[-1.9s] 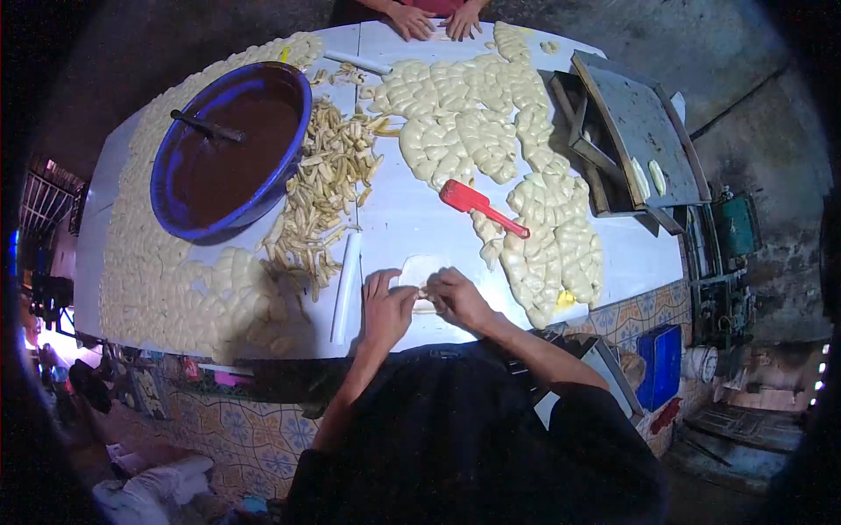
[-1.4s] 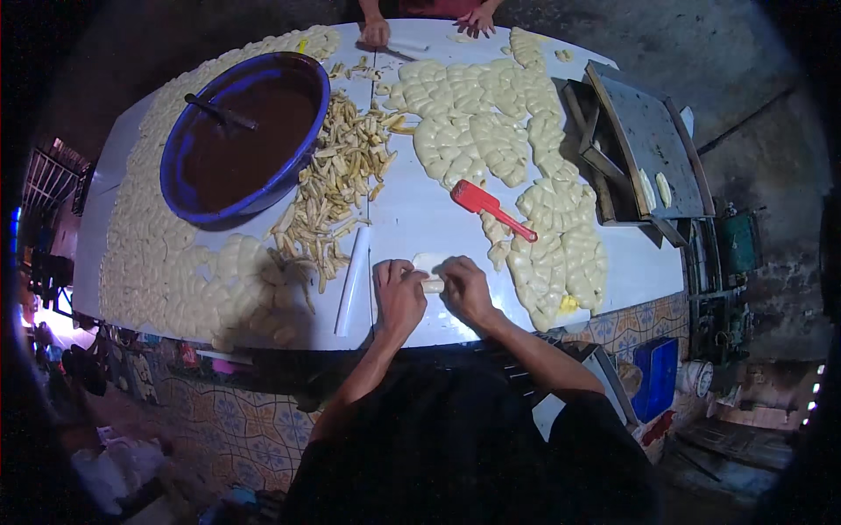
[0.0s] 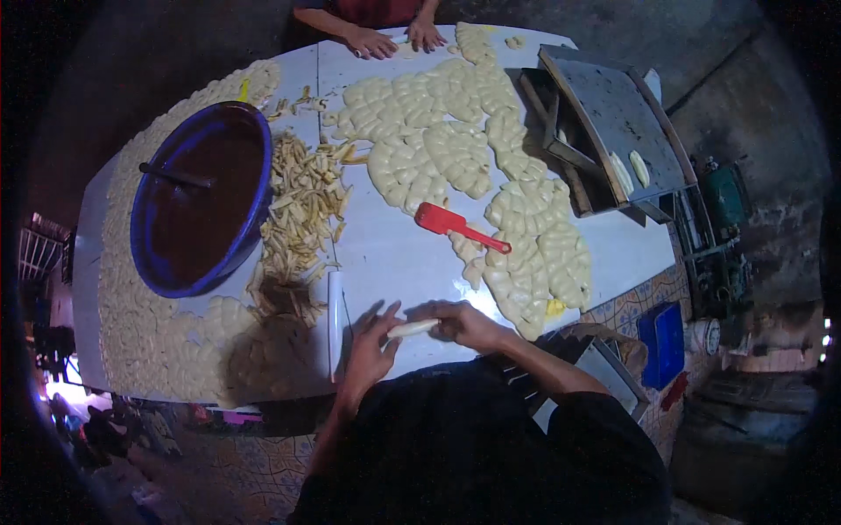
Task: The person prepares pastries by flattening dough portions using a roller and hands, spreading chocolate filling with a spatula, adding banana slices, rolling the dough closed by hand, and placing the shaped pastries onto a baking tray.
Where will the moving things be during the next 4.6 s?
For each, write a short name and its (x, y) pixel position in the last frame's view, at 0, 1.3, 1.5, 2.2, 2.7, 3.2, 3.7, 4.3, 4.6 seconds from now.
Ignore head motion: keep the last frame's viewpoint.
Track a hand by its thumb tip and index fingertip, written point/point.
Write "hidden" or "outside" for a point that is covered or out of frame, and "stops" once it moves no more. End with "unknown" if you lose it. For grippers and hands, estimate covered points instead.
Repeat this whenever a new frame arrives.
red spatula: (457, 226) (457, 226) (457, 226) (457, 226) (457, 226) (451, 219) (245, 204) (269, 216) (438, 310)
white rolling pin: (335, 325) (335, 325) (335, 325) (404, 322) (399, 277) (380, 271) (362, 302) (353, 314) (342, 311)
pastry dough portion: (413, 327) hidden hidden (419, 355) stops
left hand: (395, 335)/(398, 305) (429, 332)/(406, 293) (441, 341)/(408, 294) (383, 332)/(384, 314) (386, 233)/(369, 205) (381, 278)/(390, 237) (377, 325)/(365, 295) (366, 325)/(355, 302) (353, 323)/(344, 299)
right hand: (436, 330)/(416, 313) (426, 327)/(414, 300) (430, 326)/(420, 300) (444, 320)/(434, 304) (427, 252)/(421, 234) (451, 213)/(459, 208) (244, 214)/(242, 212) (280, 218)/(274, 222) (446, 320)/(421, 308)

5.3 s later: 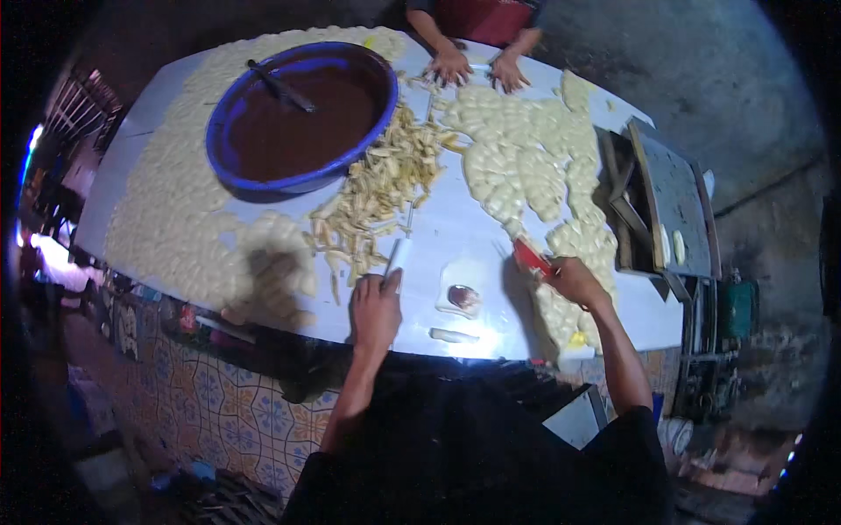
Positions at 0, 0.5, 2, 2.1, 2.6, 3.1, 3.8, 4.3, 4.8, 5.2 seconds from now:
red spatula: (545, 270) (550, 251) stops
white rolling pin: (390, 278) (386, 296) (378, 292) stops
pastry dough portion: (453, 336) (453, 336) (453, 336) (453, 336) (453, 336) (453, 336) (453, 336) (528, 326) (687, 250) (693, 253)
pastry dough portion: (460, 291) hidden (463, 282) (462, 287) (461, 284) (466, 260) (444, 326) (531, 324) (691, 251) (698, 253)
left hand: (394, 292)/(399, 269) (393, 304)/(401, 287) (445, 285)/(451, 282) (445, 293)/(454, 285) (451, 299)/(444, 269) (452, 258)/(458, 225) (422, 334)/(421, 301) (468, 289)/(454, 258) (479, 281)/(470, 250) (452, 292)/(443, 264)
right hand: (543, 274)/(540, 259) (375, 246)/(378, 235) (477, 287)/(474, 277) (474, 299)/(471, 285) (466, 299)/(479, 273) (479, 264)/(486, 244) (457, 352)/(460, 311) (551, 304)/(526, 297) (689, 246)/(696, 238) (691, 273)/(699, 265)

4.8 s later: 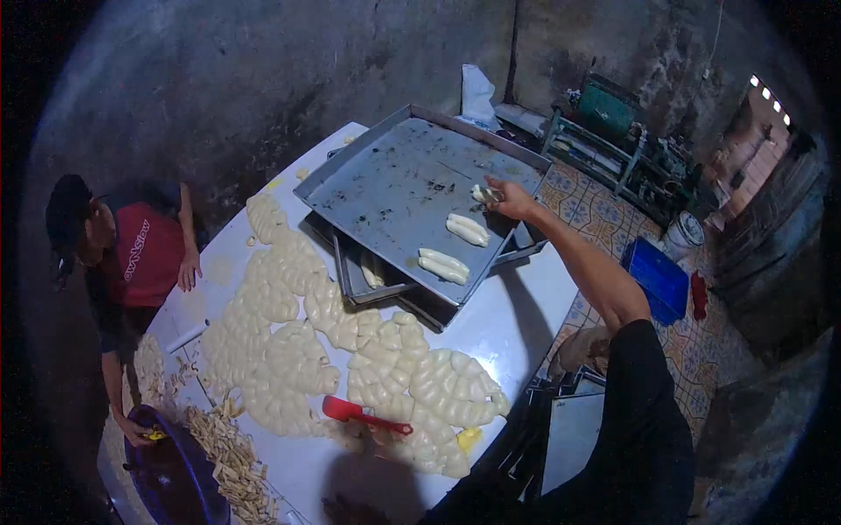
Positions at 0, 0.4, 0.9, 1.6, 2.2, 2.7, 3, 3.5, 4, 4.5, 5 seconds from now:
red spatula: (363, 416) (363, 416) (363, 416) (363, 416) (363, 416) (363, 416) (363, 416) (363, 416) (363, 416) (363, 416) (362, 398)
white rolling pin: outside outside outside outside outside outside outside outside (350, 522) (332, 500) (306, 486)
pastry dough portion: hidden hidden (458, 462) (483, 513) outside (360, 515) (355, 514) (355, 504) (350, 513) stops
left hand: (349, 486)/(318, 478) (352, 498)/(323, 493) (414, 487)/(410, 466) (455, 480)/(443, 455) (380, 515)/(376, 488) (356, 513)/(341, 503) (355, 520)/(328, 508) outside/(312, 524) outside/(346, 514) (311, 474)/(281, 464) (321, 474)/(301, 449)
right hand: (478, 194)/(478, 173) (505, 226)/(503, 206) (458, 467)/(467, 453) (501, 516)/(502, 500) outside/(385, 524) (360, 510)/(357, 503) (379, 508)/(358, 496) (387, 507)/(366, 497) (381, 502)/(364, 495) (341, 474)/(328, 462) (358, 388)/(355, 372)

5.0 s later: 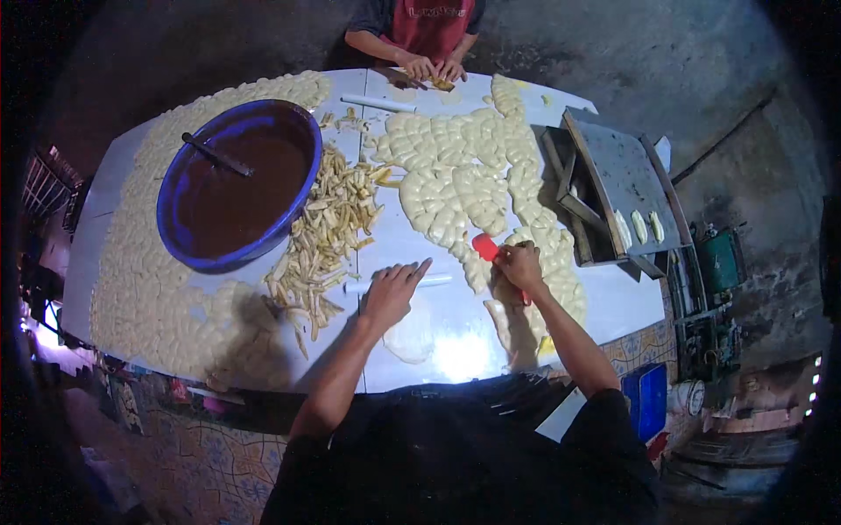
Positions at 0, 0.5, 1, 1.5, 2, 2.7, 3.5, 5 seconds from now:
red spatula: (499, 262) (418, 200) (287, 205) (403, 272) (434, 344) (484, 266) stops
white rolling pin: (398, 283) (359, 337) (374, 339) (343, 344) (352, 338) (349, 355) (344, 345) (344, 345)
banana slice: hidden hidden hidden hidden hidden (333, 294) (409, 309) hidden
left hand: (411, 286)/(424, 253) (378, 338)/(381, 308) (399, 344)/(391, 306) (358, 357)/(349, 333) (358, 344)/(347, 321) (363, 362)/(352, 336) (392, 318)/(395, 301) (393, 340)/(392, 323)
right hand: (496, 255)/(501, 245) (414, 205)/(413, 196) (281, 223)/(279, 223) (404, 273)/(384, 276) (439, 364)/(432, 339) (333, 302)/(337, 284) (419, 316)/(414, 303) (428, 340)/(433, 324)

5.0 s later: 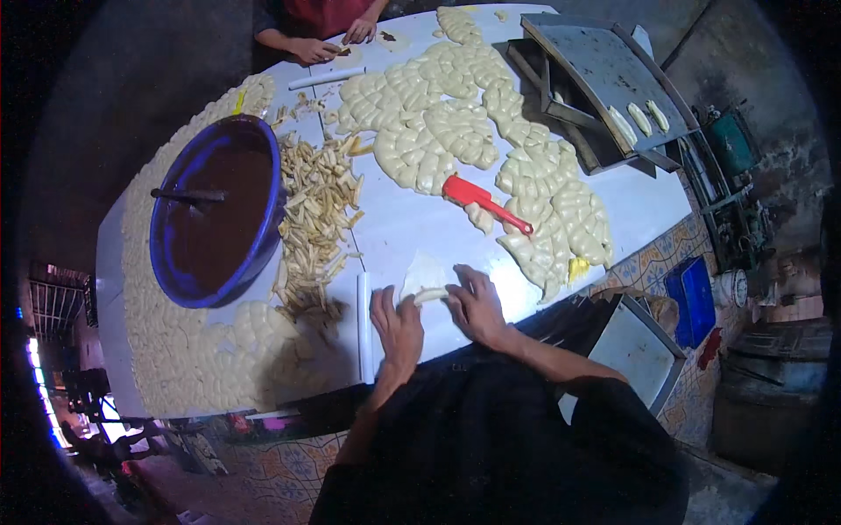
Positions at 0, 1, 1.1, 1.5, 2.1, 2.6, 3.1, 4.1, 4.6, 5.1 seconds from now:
red spatula: (484, 202) (484, 202) (484, 202) (484, 202) (509, 180) (514, 183) (514, 183) (514, 183) (514, 183) (503, 180)
white rolling pin: (364, 327) (364, 327) (364, 327) (364, 327) (364, 327) (364, 327) (364, 327) (421, 270) (412, 274) (397, 240)
pastry dough portion: (428, 289) (422, 252) (413, 251) (444, 326) stops
pastry dough portion: hidden hidden hidden (515, 246) (519, 229) (523, 211) (429, 278) stops
left hand: (415, 307)/(407, 291) (414, 260)/(401, 224) (411, 261)/(403, 234) (434, 345)/(427, 313) (403, 324)/(389, 309) (429, 304)/(419, 284) (413, 275)/(396, 265) (400, 288)/(407, 267) (397, 265)/(377, 245) (416, 239)/(408, 201)
right hand: (450, 297)/(449, 279) (435, 258)/(430, 236) (431, 260)/(423, 238) (485, 273)/(473, 261) (515, 201)/(508, 178) (524, 210)/(514, 194) (443, 274)/(437, 256) (447, 274)/(443, 258) (436, 252)/(432, 235) (497, 177)/(506, 166)

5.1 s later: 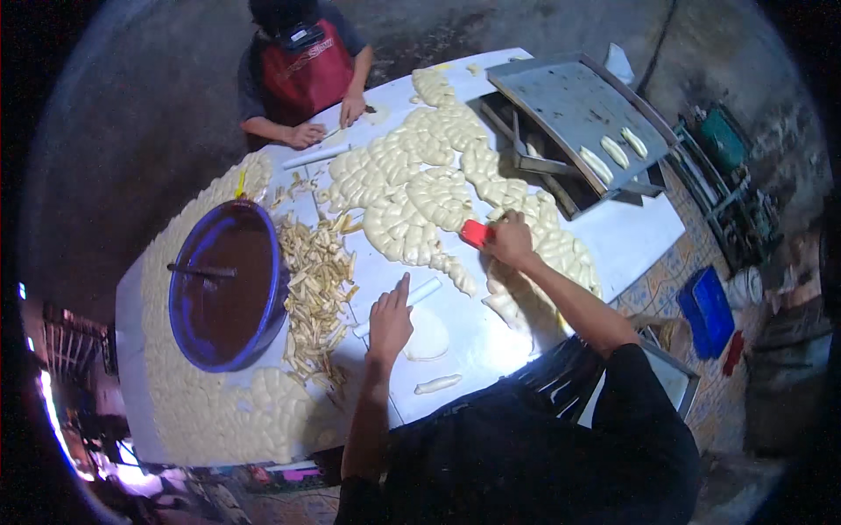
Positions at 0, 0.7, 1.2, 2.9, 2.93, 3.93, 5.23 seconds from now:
red spatula: (491, 241) (277, 279) (270, 284) (347, 266) stops
white rolling pin: (397, 307) (385, 366) (403, 362) (375, 374) (371, 373) (364, 392) (364, 392)
banana slice: hidden hidden hidden (335, 332) (334, 333) (424, 335) hidden
left hand: (415, 305)/(404, 271) (402, 371)/(380, 348) (417, 374)/(400, 349) (384, 381)/(369, 364) (381, 382)/(366, 365) (416, 340)/(417, 332) (424, 351)/(411, 334)
right hand: (486, 239)/(495, 226) (280, 290)/(278, 290) (273, 302)/(274, 303) (340, 331)/(332, 326) (342, 331)/(333, 326) (433, 336)/(425, 327) (442, 341)/(439, 316)

